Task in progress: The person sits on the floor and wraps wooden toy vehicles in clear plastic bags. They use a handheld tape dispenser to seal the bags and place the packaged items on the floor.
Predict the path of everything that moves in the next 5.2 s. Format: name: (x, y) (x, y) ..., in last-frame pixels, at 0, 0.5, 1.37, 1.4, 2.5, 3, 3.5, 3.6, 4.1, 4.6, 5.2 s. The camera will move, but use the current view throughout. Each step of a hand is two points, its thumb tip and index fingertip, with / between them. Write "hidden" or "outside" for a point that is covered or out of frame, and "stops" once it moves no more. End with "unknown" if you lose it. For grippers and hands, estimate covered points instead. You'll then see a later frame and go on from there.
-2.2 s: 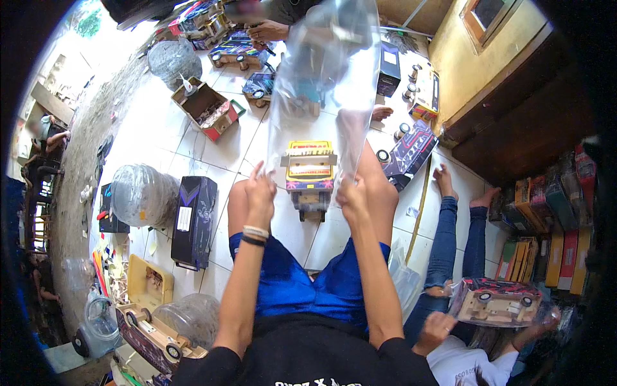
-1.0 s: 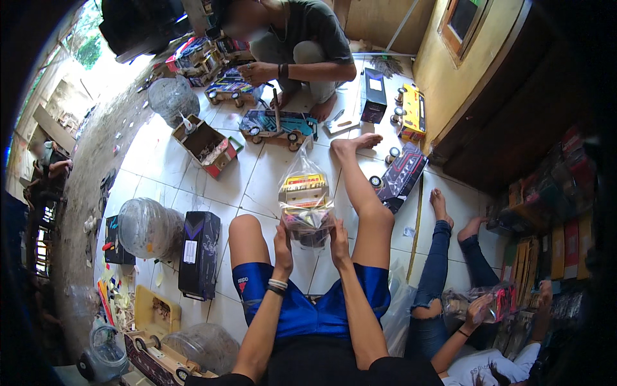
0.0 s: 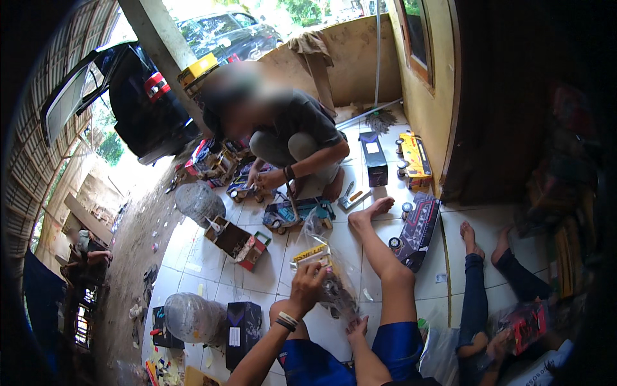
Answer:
yellow wooden toy truck: (325, 280) (289, 260) (350, 258) (348, 260) (330, 278) (338, 321) (346, 314) (338, 310) (336, 291) (332, 277) (334, 217)
clear plastic bag: (326, 272) (293, 255) (336, 251) (333, 254) (301, 261) (337, 321) (340, 310) (330, 307) (326, 289) (321, 277) (317, 206)
left hand: (320, 281)/(325, 270) (247, 240)/(237, 232) (259, 263)/(255, 274) (258, 263)/(253, 274) (187, 231)/(175, 252) (254, 323)/(232, 329) (253, 312)/(246, 310) (242, 304)/(234, 304) (219, 288)/(216, 287) (206, 276)/(198, 280) (207, 223)/(197, 227)
right hand: (368, 314)/(353, 316) (370, 281)/(364, 286) (375, 116)/(377, 138) (391, 117)/(392, 141) (441, 90)/(439, 84) (474, 241)/(473, 237) (460, 210)/(463, 196) (462, 206)/(464, 192) (458, 186)/(459, 178) (463, 155)/(464, 150) (424, 79)/(430, 78)

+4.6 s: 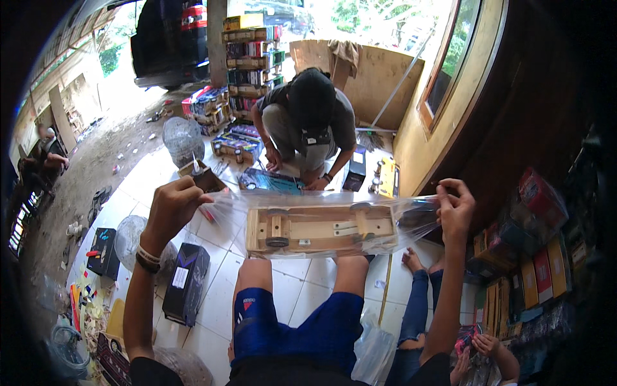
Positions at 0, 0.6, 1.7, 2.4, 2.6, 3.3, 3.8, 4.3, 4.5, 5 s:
yellow wooden toy truck: (322, 230) (333, 186) (292, 253) (303, 264) (301, 263) (299, 267) (295, 261) (295, 260) (297, 260) (305, 267)
clear plastic bag: (322, 222) (330, 171) (295, 263) (306, 280) (305, 282) (300, 287) (291, 287) (292, 290) (292, 291) (309, 291)
green and orange tape dispenser: hidden hidden (354, 309) (354, 309) (354, 309) (354, 309) (354, 309) (352, 334) (358, 339) (368, 309)
left hand: (209, 194)/(198, 194) (225, 149)/(213, 149) (276, 223)/(270, 205) (276, 229)/(283, 226) (285, 234)/(289, 227) (299, 244)/(299, 237) (295, 241)/(286, 233) (293, 240)/(282, 231) (295, 240)/(284, 232) (305, 243)/(299, 237)
right hand: (442, 179)/(443, 177) (435, 123)/(440, 124) (294, 346)/(285, 340) (344, 247)/(334, 239) (331, 251)/(317, 245) (322, 254)/(305, 246) (411, 255)/(384, 243) (340, 330)/(339, 329) (349, 334)/(351, 333) (369, 311)/(373, 306)

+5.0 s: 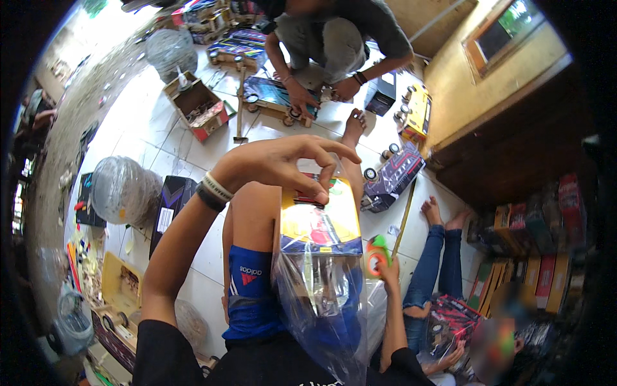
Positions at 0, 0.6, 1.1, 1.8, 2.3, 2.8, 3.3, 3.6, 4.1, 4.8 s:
yellow wooden toy truck: (320, 241) (316, 247) (311, 240) (322, 235) (286, 244) (313, 231) (307, 257) (288, 250) (298, 232) (281, 265)
clear plastic bag: (323, 280) (323, 287) (318, 279) (329, 264) (286, 270) (316, 249) (310, 277) (287, 280) (299, 252) (282, 288)
green and orange tape dispenser: (376, 258) (339, 182) (389, 200) (427, 172) (380, 193) (426, 251) (376, 254) (416, 222) (357, 253) hidden
left hand: (324, 205)/(314, 192) (328, 181)/(347, 166) (337, 199)/(357, 177) (312, 157)/(356, 139) (302, 198)/(299, 196) (309, 202)/(306, 215) (336, 252)/(330, 236) (341, 226)/(318, 222) (284, 379)/(322, 338) outside
right hand: (378, 261)/(383, 256) (363, 184)/(347, 163) (399, 202)/(390, 192) (440, 175)/(427, 154) (403, 183)/(386, 164) (450, 243)/(447, 226) (404, 249)/(390, 234) (419, 236)/(417, 222) (349, 240)/(353, 234) (325, 292)/(305, 271)

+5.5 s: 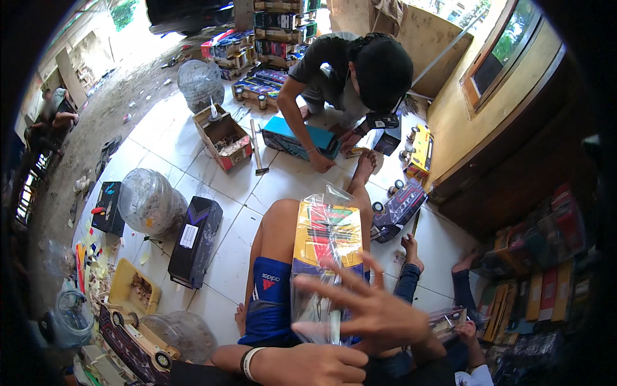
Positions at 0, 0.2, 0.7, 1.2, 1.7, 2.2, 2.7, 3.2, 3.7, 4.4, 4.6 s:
yellow wooden toy truck: (328, 253) (331, 257) (344, 232) (323, 226) (312, 222) (312, 229) (302, 227) (300, 227) stops
clear plastic bag: (328, 265) (331, 266) (360, 240) (323, 216) (315, 217) (315, 225) (304, 221) (299, 222) stops
left hand: outside outside/(393, 383) (283, 275)/(291, 269) (245, 193)/(247, 188) (258, 205)/(257, 208) (251, 215)/(252, 215) (244, 211)/(240, 214) (244, 215)/(240, 213) (234, 216)/(229, 208) (228, 219)/(227, 217) (227, 219)/(228, 218)
right hand: (333, 348)/(306, 327) (329, 315)/(328, 299) (482, 206)/(450, 212) (411, 170)/(399, 190) (377, 197)/(375, 210) (290, 223)/(293, 207) (371, 193)/(371, 178) (304, 213)/(304, 211) (349, 200)/(356, 188) (355, 215)/(354, 215) (375, 203)/(375, 202)

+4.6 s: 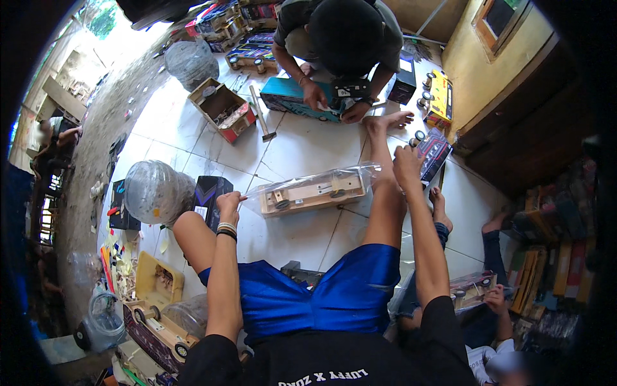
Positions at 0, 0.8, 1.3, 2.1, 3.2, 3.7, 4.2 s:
clear plastic bag: (312, 188) (309, 193) (315, 194) (312, 196) (315, 200) stops
left hand: (238, 193)/(239, 192) (300, 189)/(300, 184) (301, 189)/(298, 196) (306, 197)/(306, 196) (311, 201)/(315, 196) stops
right hand: (395, 159)/(394, 157) (308, 185)/(308, 187) (414, 171)/(419, 170) (315, 194)/(316, 194) (319, 198)/(317, 196) (399, 225)/(400, 222) (399, 250)/(402, 248)

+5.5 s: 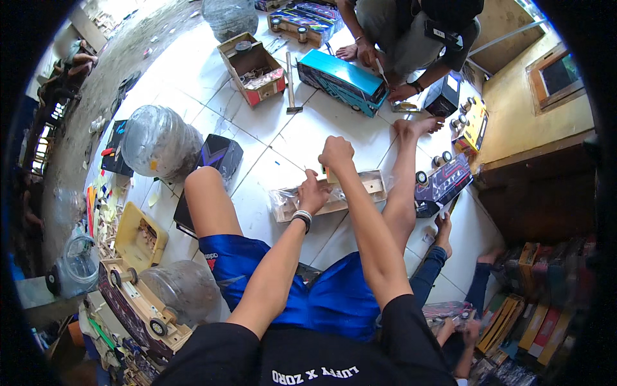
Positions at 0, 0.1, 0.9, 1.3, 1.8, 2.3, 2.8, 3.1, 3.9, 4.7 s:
yellow wooden toy truck: (329, 196) (329, 196) (331, 199) (330, 199) (331, 203) (332, 203) (332, 202) (332, 204) (326, 202) (347, 164)
clear plastic bag: (327, 195) (327, 195) (329, 198) (329, 198) (331, 202) (332, 202) (332, 201) (332, 203) (324, 200) (337, 148)
green and orange tape dispenser: (329, 172) (328, 172) (332, 182) (342, 234) (335, 244) (331, 242) (332, 234) (330, 233) (411, 239) (444, 191)
left hand: (327, 190)/(314, 174) (328, 190)/(313, 173) (327, 193)/(317, 172) (322, 191)/(320, 166) (326, 197)/(326, 169) (327, 196)/(326, 169) (326, 200)/(327, 170) (337, 219)/(350, 181) (323, 213)/(344, 181) (336, 207)/(314, 152)
right hand: (326, 158)/(330, 152) (323, 159)/(328, 151) (334, 183)/(335, 173) (343, 250)/(347, 229) (337, 257)/(340, 240) (333, 252)/(336, 237) (329, 246)/(333, 228) (327, 246)/(331, 229) (413, 252)/(429, 236) (436, 192)/(445, 188)

